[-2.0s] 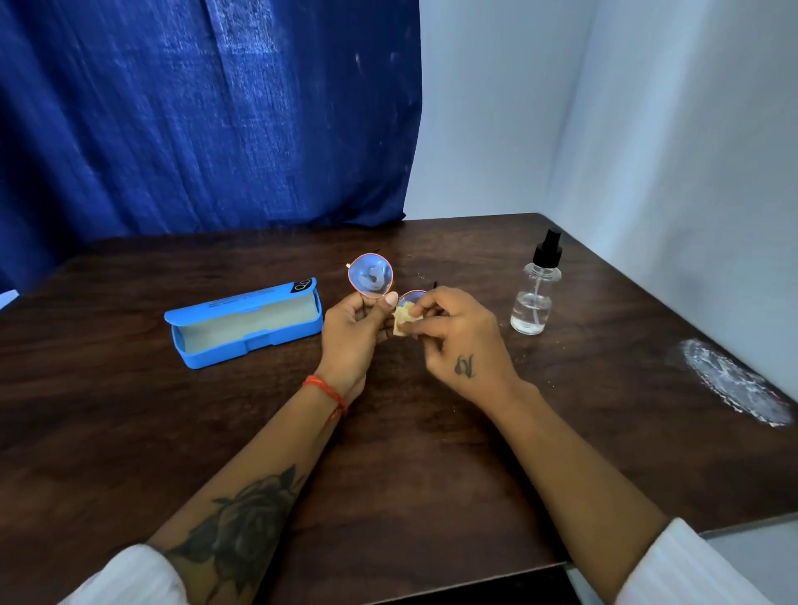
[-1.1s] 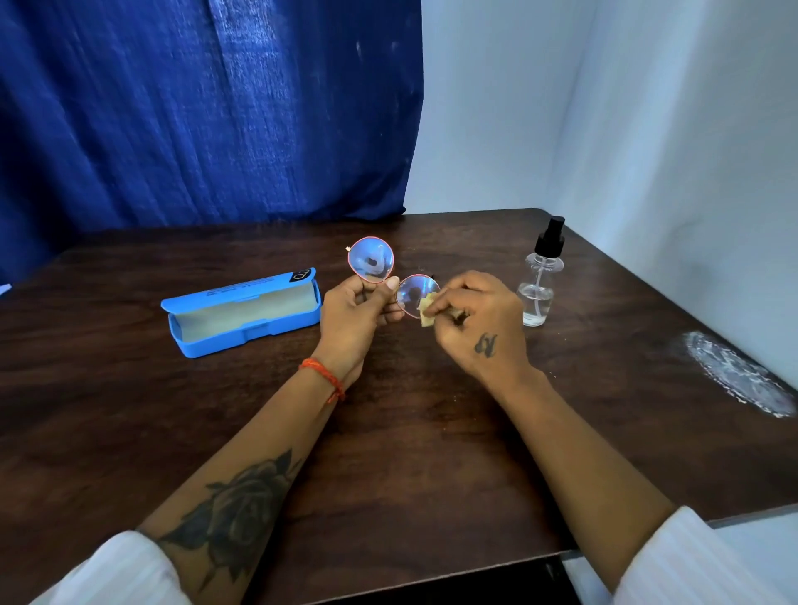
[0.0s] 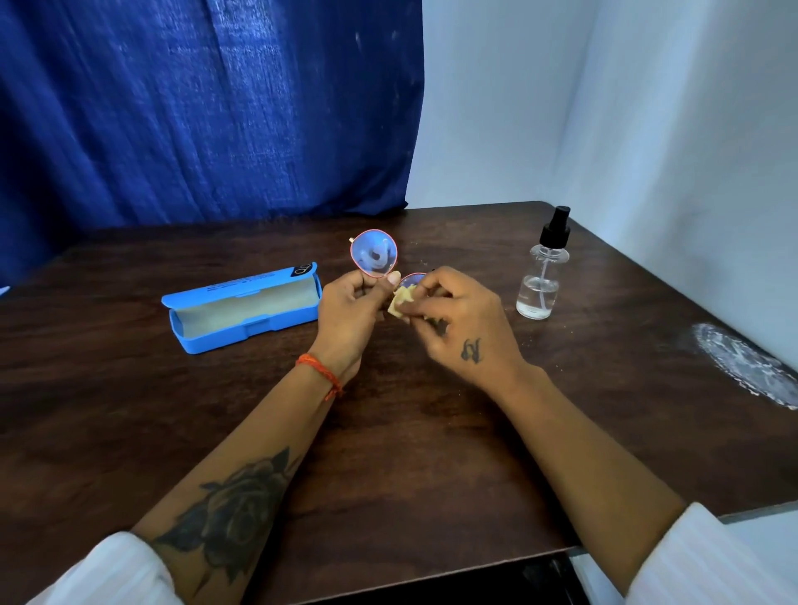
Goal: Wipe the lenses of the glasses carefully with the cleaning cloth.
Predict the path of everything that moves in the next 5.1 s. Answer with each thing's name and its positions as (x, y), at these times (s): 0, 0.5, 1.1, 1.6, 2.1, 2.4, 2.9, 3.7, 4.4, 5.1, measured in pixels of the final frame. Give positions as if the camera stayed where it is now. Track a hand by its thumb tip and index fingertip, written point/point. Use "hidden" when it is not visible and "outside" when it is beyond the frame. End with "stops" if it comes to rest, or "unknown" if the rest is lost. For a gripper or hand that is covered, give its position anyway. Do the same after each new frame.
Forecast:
round pink-rimmed glasses: (395, 273) (392, 269) (396, 274) (404, 282) (411, 306) (411, 301) (409, 303) (412, 299) (411, 300) (406, 295)
yellow cleaning cloth: (403, 301) (449, 282) (405, 307) (440, 261) (390, 272) (416, 258) (408, 280) (418, 275) (406, 278) (408, 271)
left hand: (398, 273)/(401, 282) (395, 269)/(397, 277) (397, 272)/(403, 286) (402, 279)/(402, 294) (410, 296)/(415, 298) (411, 297)/(408, 307) (409, 298)/(408, 304) (411, 296)/(407, 306) (408, 297)/(408, 299) (407, 291)/(406, 301)
right hand: (412, 318)/(404, 307) (453, 288)/(446, 281) (429, 320)/(403, 316) (451, 266)/(448, 240) (416, 287)/(394, 276) (443, 273)/(422, 259) (436, 290)/(409, 283) (443, 280)/(418, 279) (430, 285)/(408, 280) (438, 284)/(407, 273)

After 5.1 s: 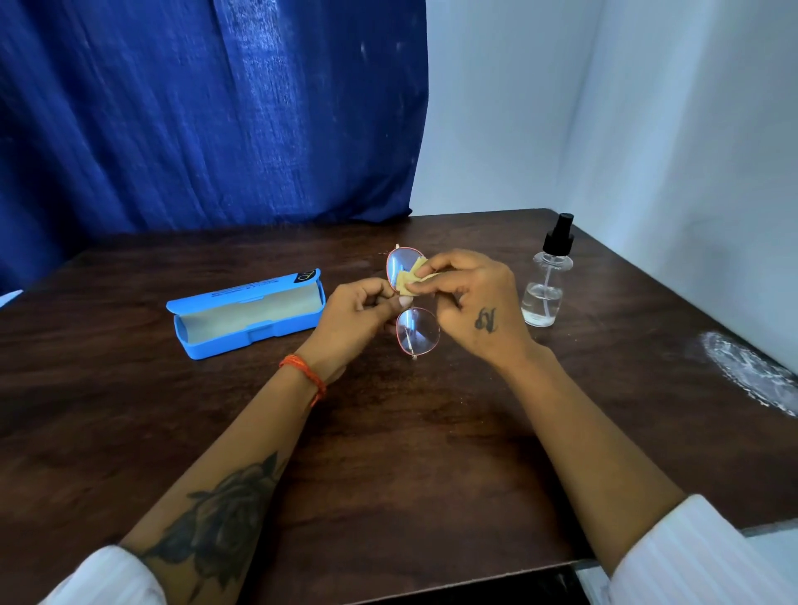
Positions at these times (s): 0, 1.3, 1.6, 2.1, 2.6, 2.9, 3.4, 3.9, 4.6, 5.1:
round pink-rimmed glasses: (411, 301) (418, 303) (419, 315) (420, 315) (417, 306) (418, 316) (403, 286) (387, 269) (397, 269) (387, 266)
yellow cleaning cloth: (413, 277) (422, 263) (401, 277) (406, 272) (434, 286) (395, 271) (420, 289) (426, 306) (410, 279) (443, 296)
left hand: (412, 297)/(411, 306) (415, 301)/(423, 306) (416, 304)/(423, 306) (419, 306)/(423, 315) (415, 305)/(420, 312) (418, 304)/(422, 313) (400, 288)/(408, 292) (387, 270)/(394, 277) (393, 273)/(406, 276) (384, 267)/(392, 279)
right hand: (444, 289)/(412, 278) (450, 275)/(428, 245) (421, 284)/(401, 266) (430, 275)/(407, 259) (446, 274)/(432, 285) (422, 281)/(400, 264) (440, 288)/(424, 279) (429, 310)/(430, 294) (421, 288)/(410, 272) (442, 300)/(442, 289)

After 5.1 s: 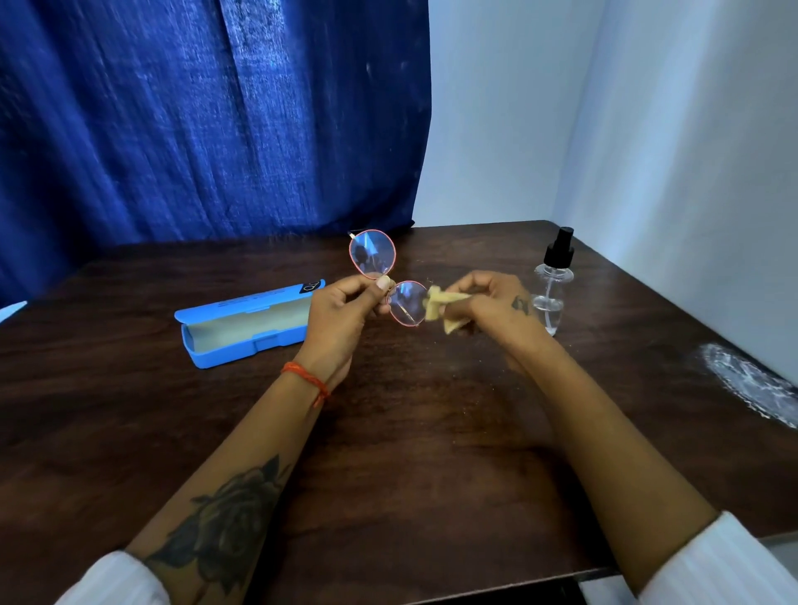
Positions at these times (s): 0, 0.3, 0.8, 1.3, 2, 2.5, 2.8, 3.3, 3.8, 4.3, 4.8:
round pink-rimmed glasses: (390, 278) (427, 307) (397, 280) (374, 271) (358, 271) (384, 289) (387, 294) (387, 301) (370, 276) (401, 288) (396, 275)
yellow cleaning cloth: (445, 308) (425, 260) (455, 267) (414, 324) (455, 324) (421, 232) (389, 236) (440, 263) (501, 270) (434, 406) (418, 409)
left hand: (387, 279)/(396, 292) (425, 307)/(430, 310) (387, 280)/(400, 286) (363, 273)/(372, 268) (347, 274)/(356, 266) (372, 284)/(382, 290) (379, 288)/(383, 298) (377, 295)/(380, 303) (358, 271)/(365, 279) (388, 284)/(402, 286) (385, 275)/(396, 275)
right hand: (444, 312)/(444, 301) (459, 269)/(437, 244) (455, 271)/(449, 261) (411, 330)/(399, 321) (459, 323)/(448, 311) (435, 240)/(429, 199) (400, 242)/(389, 218) (443, 262)/(451, 250) (509, 277)/(508, 266) (448, 396)/(423, 390) (437, 312)/(429, 329)

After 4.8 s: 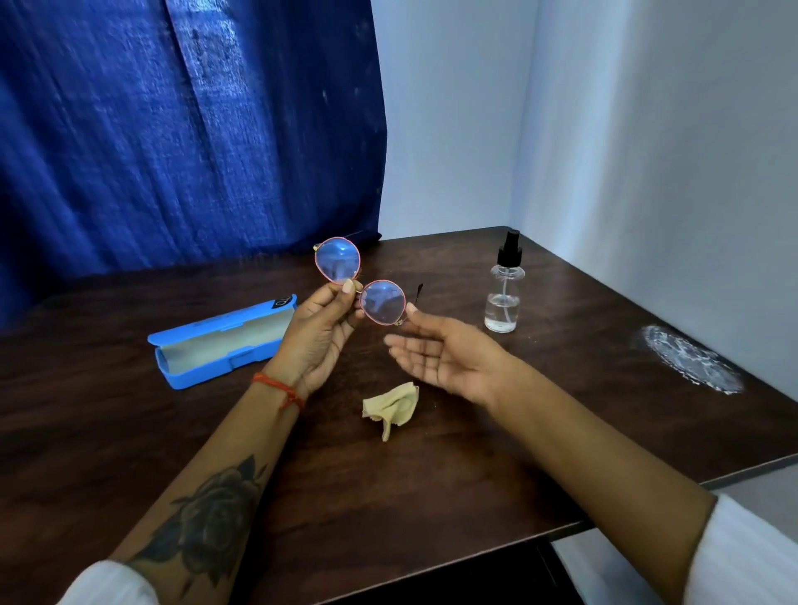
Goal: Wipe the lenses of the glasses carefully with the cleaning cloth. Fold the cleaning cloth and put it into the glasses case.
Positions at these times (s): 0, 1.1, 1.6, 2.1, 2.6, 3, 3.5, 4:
round pink-rimmed glasses: (362, 282) (375, 297) (389, 311) (398, 312) (401, 335) (401, 341) stops
left hand: (352, 284)/(361, 283) (321, 270)/(329, 253) (339, 311)/(348, 301) (357, 330)/(360, 324) (359, 354)/(376, 344) (366, 359)/(378, 348) (375, 394)/(382, 356) (377, 400)/(387, 393)
right hand: (402, 314)/(396, 330) (423, 289)/(407, 269) (440, 294)/(413, 280) (424, 318)/(419, 309) (441, 354)/(431, 345) (435, 355)/(423, 350) (399, 399)/(388, 371) (402, 400)/(401, 381)

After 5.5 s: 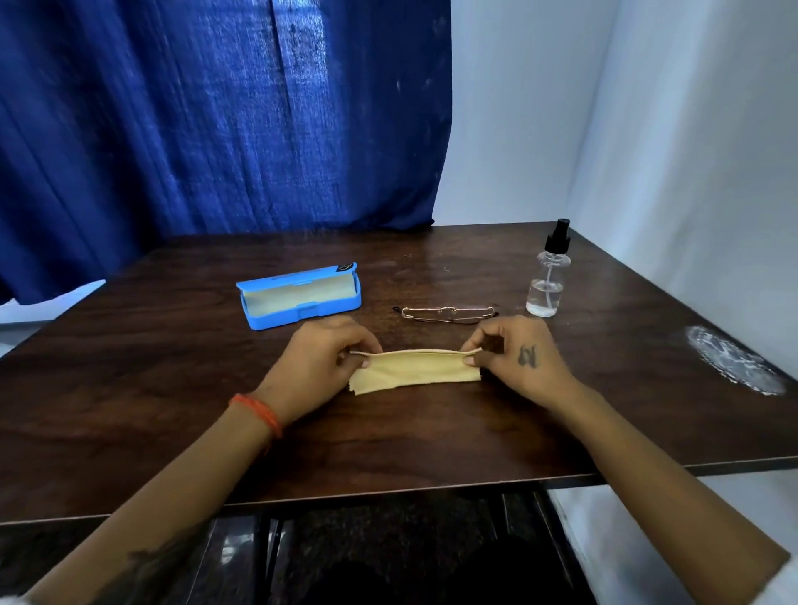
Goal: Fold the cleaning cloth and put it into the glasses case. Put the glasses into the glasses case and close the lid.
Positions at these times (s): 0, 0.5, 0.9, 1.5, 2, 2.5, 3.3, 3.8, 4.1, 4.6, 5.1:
round pink-rimmed glasses: (446, 313) (446, 313) (446, 313) (446, 313) (446, 313) (446, 313) (446, 313) (446, 313) (446, 312) (443, 309) (312, 284)
yellow cleaning cloth: (415, 369) (419, 379) (416, 371) (308, 299) (300, 297) (285, 299) stops
left hand: (364, 360)/(380, 352) (368, 365)/(375, 348) (375, 376)/(383, 359) (269, 301)/(262, 293) (262, 294)/(249, 291) (268, 297)/(232, 276) (257, 270)/(253, 275) (258, 268)/(252, 275) (261, 269)/(255, 276) stops
right hand: (464, 359)/(460, 354) (467, 363)/(459, 347) (457, 378)/(461, 366) (353, 288)/(355, 282) (342, 284)/(347, 284) (293, 315)/(295, 300) (276, 340)/(277, 298) (449, 330)/(443, 316) (451, 317)/(441, 308) (464, 323)/(462, 315) (331, 296)/(327, 293)

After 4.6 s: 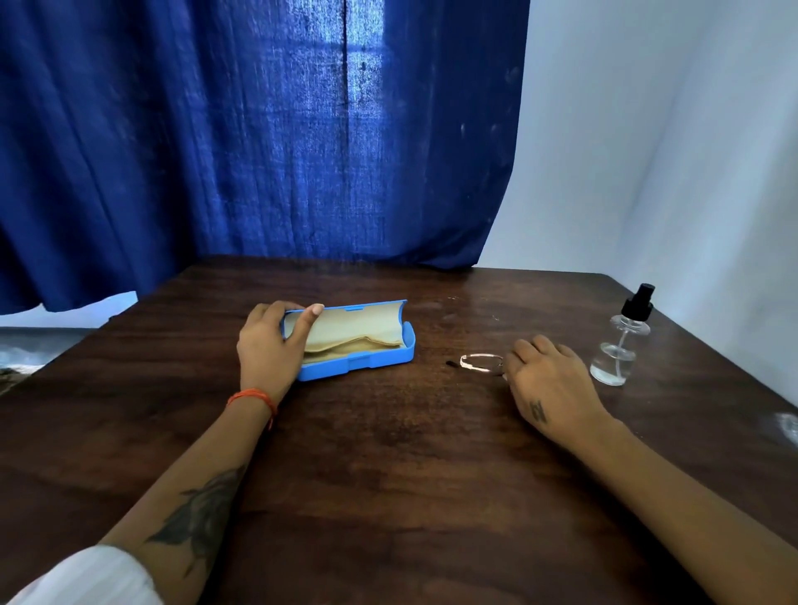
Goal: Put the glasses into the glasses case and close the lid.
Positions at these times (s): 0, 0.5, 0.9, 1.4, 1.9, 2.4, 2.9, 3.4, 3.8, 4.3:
round pink-rimmed glasses: (501, 367) (367, 329) (348, 345) (355, 352) hidden hidden hidden hidden hidden hidden
blue glasses case: (348, 342) (345, 342) (343, 341) (349, 344) (351, 350) (357, 351) (359, 350) (355, 352) (354, 352) (467, 355)
left hand: (313, 304)/(302, 310) (316, 306)/(303, 312) (315, 309)/(303, 312) (322, 325)/(314, 321) (334, 358)/(325, 333) (339, 361)/(332, 331) (342, 368)/(337, 338) (335, 362)/(335, 343) (327, 355)/(293, 320) (454, 356)/(414, 317)
right hand: (523, 384)/(522, 375) (385, 343)/(381, 340) (376, 369)/(367, 359) (383, 334)/(370, 316) (386, 327)/(386, 307) (380, 352)/(388, 310) (383, 357)/(391, 315) (386, 349)/(391, 320) (384, 354)/(394, 320) (499, 362)/(511, 330)

